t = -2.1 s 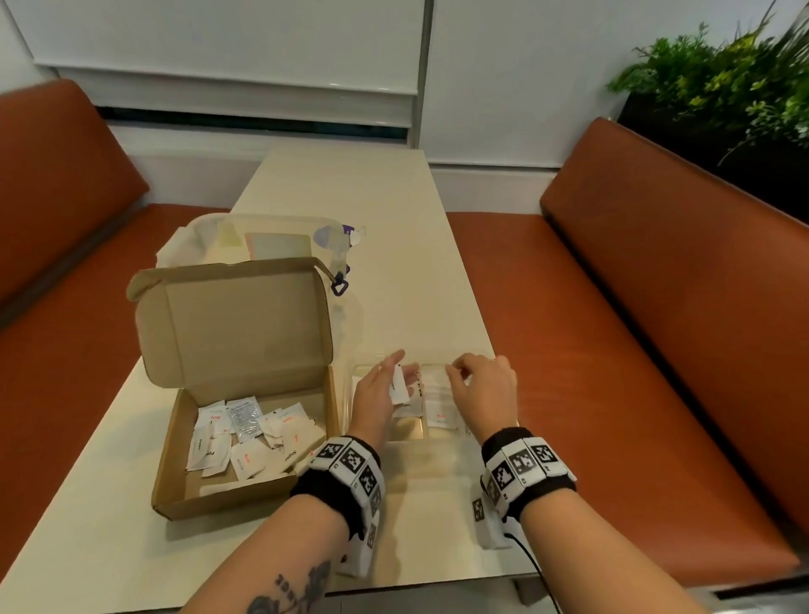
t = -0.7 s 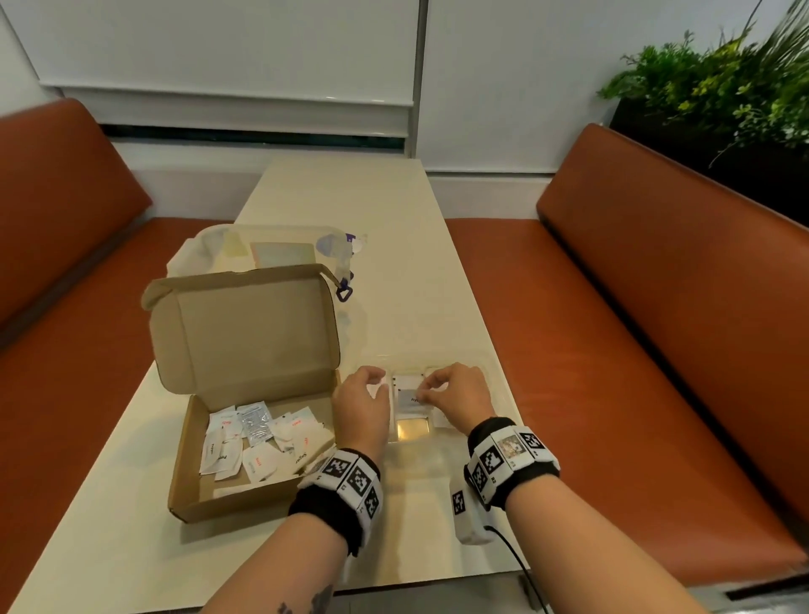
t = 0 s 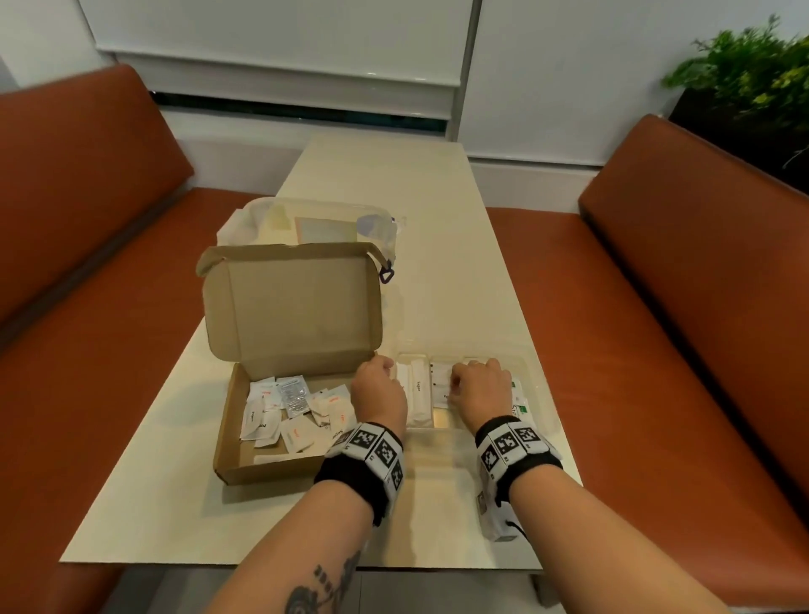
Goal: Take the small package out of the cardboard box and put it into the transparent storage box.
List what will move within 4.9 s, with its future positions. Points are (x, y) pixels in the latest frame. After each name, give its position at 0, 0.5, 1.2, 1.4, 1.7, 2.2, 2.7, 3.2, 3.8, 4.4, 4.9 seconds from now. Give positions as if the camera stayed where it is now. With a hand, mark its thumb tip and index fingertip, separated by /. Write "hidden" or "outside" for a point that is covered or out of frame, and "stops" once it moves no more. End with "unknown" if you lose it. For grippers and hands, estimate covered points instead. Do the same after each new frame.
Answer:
bunch of small white packets: (331, 409) (331, 409) (331, 409) (330, 419) (341, 420) (337, 349) (378, 365) (441, 377) (453, 372) (450, 375) (429, 378)
small white packet with red print: hidden hidden hidden hidden hidden hidden hidden (480, 358) (494, 377) (486, 373) (475, 404)
left hand: (384, 380)/(388, 362) (363, 350)/(363, 345) (286, 363)/(293, 361) (292, 365)/(297, 362) (293, 367)/(298, 364) (282, 322)/(328, 334) (381, 353)/(392, 345) (457, 370)/(463, 362) (482, 366)/(479, 357) (478, 377)/(472, 361) (444, 360)/(447, 361)
right hand: (458, 381)/(453, 381) (376, 361)/(385, 361) (329, 450)/(322, 387) (329, 445)/(320, 400) (329, 436)/(324, 401) (311, 344)/(328, 329) (373, 342)/(370, 340) (488, 353)/(494, 354) (501, 368)/(501, 369) (485, 376)/(484, 372) (480, 401)/(482, 401)

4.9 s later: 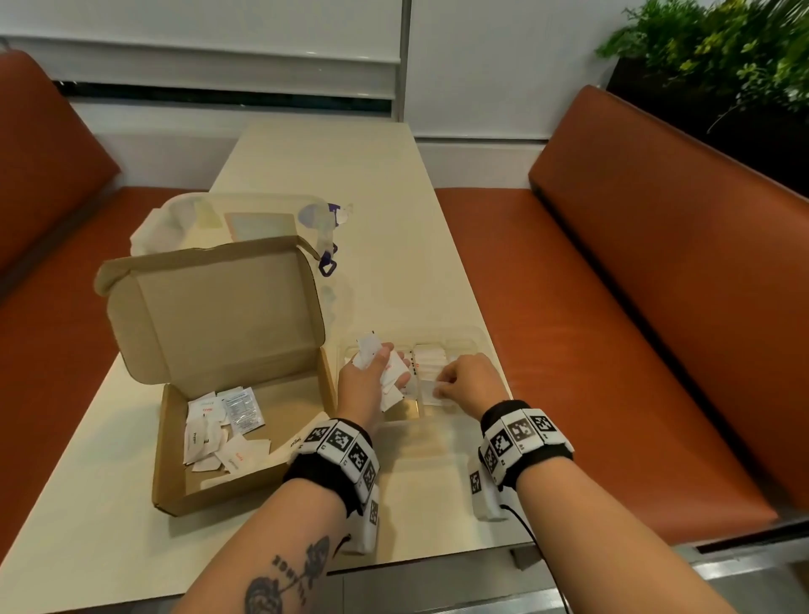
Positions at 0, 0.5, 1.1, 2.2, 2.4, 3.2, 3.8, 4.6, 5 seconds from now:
bunch of small white packets: (383, 370) (385, 370) (387, 368) (393, 353) (393, 354) (394, 359) (386, 358) stops
small white packet with red print: hidden hidden hidden hidden hidden hidden (435, 354) (430, 394) (430, 394)
left hand: (392, 351)/(396, 351) (379, 344)/(397, 350) (376, 345)/(397, 349) (386, 350)/(391, 323) (382, 332)/(403, 332) (410, 357)/(411, 344) (400, 355)/(402, 347) (393, 352)/(396, 342) (393, 353)/(395, 342)
right hand: (433, 388)/(436, 387) (434, 393)/(438, 382) (392, 376)/(399, 347) (401, 347)/(407, 344) (403, 346)/(406, 347) (413, 365)/(418, 353) (447, 350)/(444, 345) (438, 392)/(442, 384) (439, 397)/(441, 390)

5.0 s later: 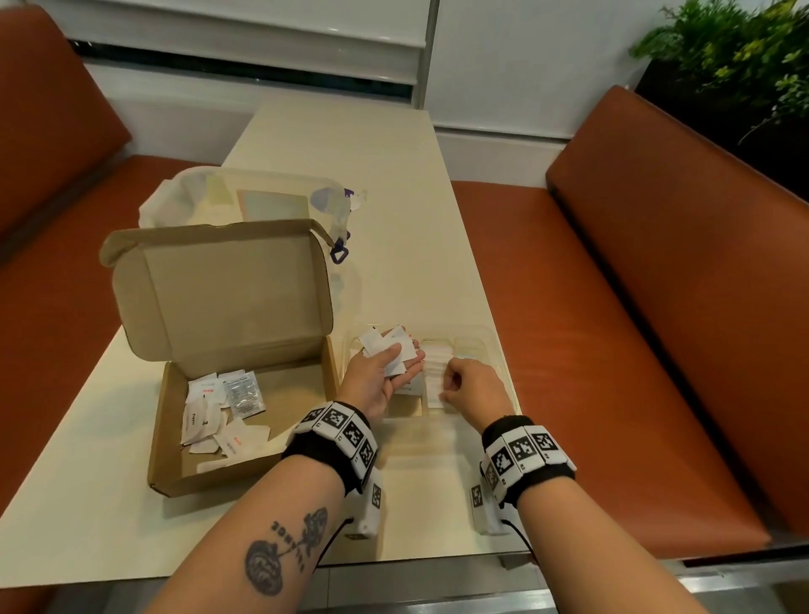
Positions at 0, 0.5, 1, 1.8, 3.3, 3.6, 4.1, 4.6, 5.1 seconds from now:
bunch of small white packets: (389, 349) (396, 352) (391, 355) (392, 358) (393, 347) (376, 337) (377, 335) (381, 333) (366, 322)
small white packet with red print: hidden hidden (412, 363) (426, 352) (433, 371) (439, 395) (437, 399) stops
left hand: (400, 348)/(403, 336) (412, 353)/(411, 336) (402, 341)/(407, 337) (407, 349)/(414, 344) (404, 349)/(404, 344) (381, 337)/(380, 333) (383, 338)/(382, 332) (387, 333)/(388, 331) (363, 324)/(368, 338)
right hand: (444, 396)/(447, 389) (424, 357)/(426, 344) (425, 358)/(433, 356) (443, 358)/(443, 357) (431, 367)/(437, 362) (441, 386)/(456, 386) (437, 393)/(454, 395) (446, 398)/(445, 394) (493, 353)/(489, 328)

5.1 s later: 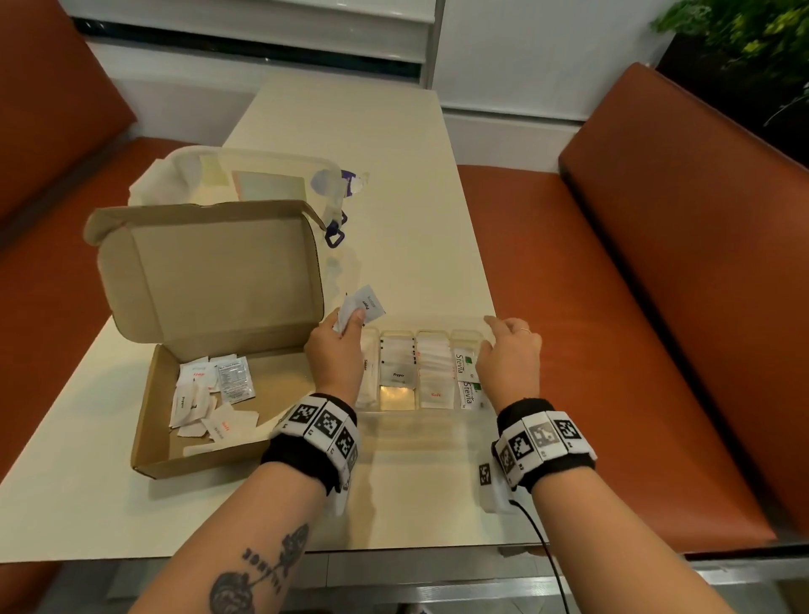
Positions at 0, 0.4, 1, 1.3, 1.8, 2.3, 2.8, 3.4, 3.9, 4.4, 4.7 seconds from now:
bunch of small white packets: (359, 308) (355, 307) (382, 330) (371, 333) (346, 331) (346, 332) (345, 332) (372, 341) (363, 329) (354, 331) (365, 335)
small white packet with black print: hidden hidden (406, 328) (409, 330) (398, 361) (394, 376) (394, 375) hidden hidden (397, 378) (397, 378)
left hand: (356, 309)/(360, 324) (353, 307)/(356, 313) (399, 336)/(400, 333) (390, 337)/(397, 346) (362, 324)/(374, 328) (364, 325)/(372, 333) (362, 325)/(370, 331) (402, 365)/(399, 351) (379, 320)/(391, 319) (367, 317)/(376, 321) (379, 326)/(386, 323)
right hand: (491, 342)/(488, 316) (502, 368)/(496, 325) (412, 327)/(409, 325) (410, 337)/(415, 335) (402, 354)/(410, 352) (396, 370)/(403, 364) (406, 370)/(408, 367) (393, 346)/(394, 346) (366, 352)/(386, 345) (390, 347)/(401, 341) (408, 331)/(405, 330)

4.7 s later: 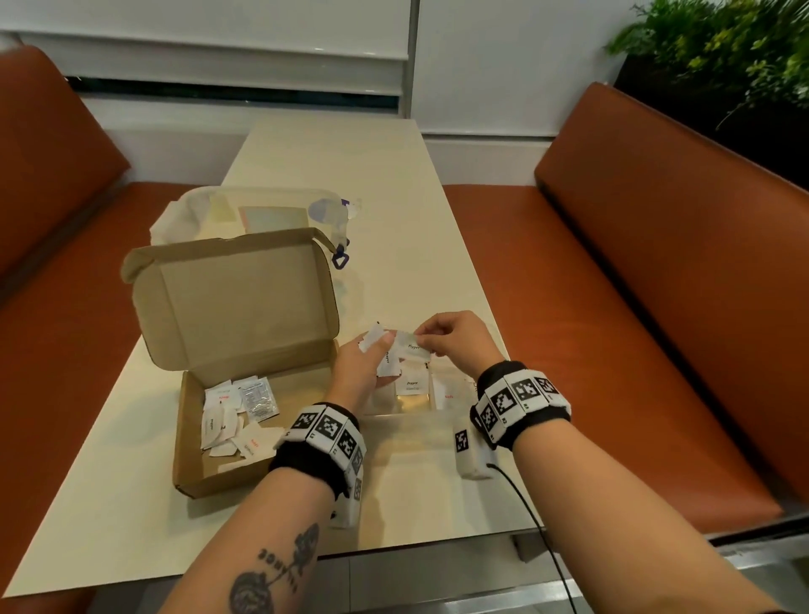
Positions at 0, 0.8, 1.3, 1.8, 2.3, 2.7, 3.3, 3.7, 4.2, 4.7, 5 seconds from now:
bunch of small white packets: (378, 346) (366, 350) (371, 350) (370, 341) (360, 342) (378, 349) (368, 342) (361, 341) (364, 343) (386, 351) (401, 357)
small white packet with black print: (412, 347) (408, 382) (404, 378) (407, 380) (412, 383) (412, 383) (412, 383) hidden hidden hidden hidden
small white packet with black print: hidden hidden hidden (386, 354) (404, 351) (407, 354) (408, 352) (410, 381) (409, 381) hidden hidden
left hand: (390, 336)/(397, 333) (381, 338)/(379, 332) (389, 341)/(386, 335) (386, 328)/(392, 328) (370, 331)/(385, 329) (394, 349)/(395, 346) (380, 337)/(388, 334) (374, 333)/(386, 339) (376, 334)/(388, 339) (409, 358)/(408, 341) (404, 345)/(412, 349)
right hand: (419, 338)/(415, 337) (404, 376)/(410, 374) (398, 380)/(409, 375) (388, 354)/(398, 353) (417, 344)/(417, 343) (410, 346)/(414, 346) (416, 352)/(421, 353) (413, 376)/(422, 376) (415, 380)/(425, 366) (399, 347)/(399, 348) (412, 344)/(412, 347)

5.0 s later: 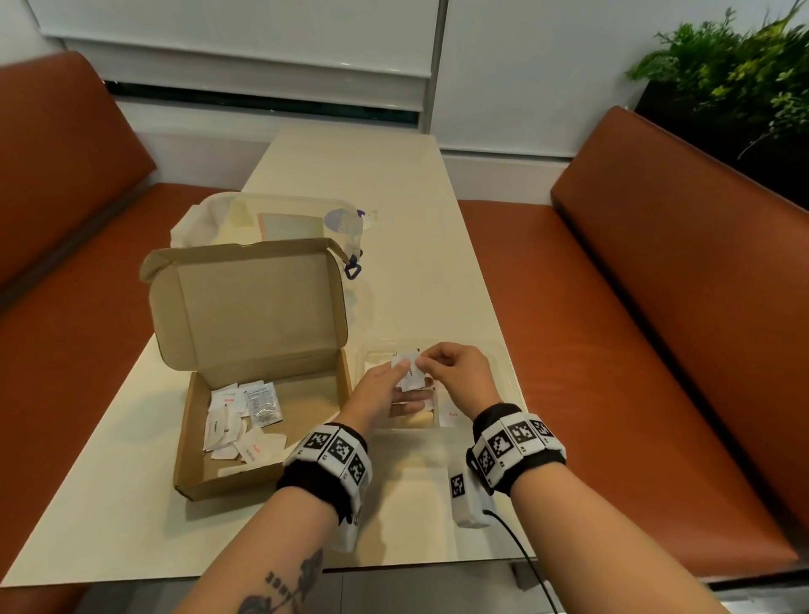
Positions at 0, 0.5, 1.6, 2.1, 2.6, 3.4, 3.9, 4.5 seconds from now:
bunch of small white packets: (407, 371) (406, 369) (408, 365) (397, 356) (400, 359) hidden hidden hidden
small white packet with black print: hidden hidden (413, 342) (424, 348) (423, 351) (415, 393) (409, 395) (417, 399)
small white packet with black print: hidden hidden hidden hidden hidden (388, 368) (391, 370) (409, 372)
left hand: (411, 359)/(419, 364) (402, 353)/(419, 357) (409, 349)/(423, 352) (408, 340)/(411, 345) (417, 349)/(412, 358) (373, 344)/(388, 342) (376, 347)/(391, 343) (381, 348)/(398, 335)
right hand: (419, 359)/(419, 362) (423, 357)/(427, 354) (421, 349)/(429, 347) (435, 343)/(435, 348) (425, 348)/(437, 359) (415, 396)/(424, 385) (412, 392)/(409, 391) (418, 363)/(419, 362)

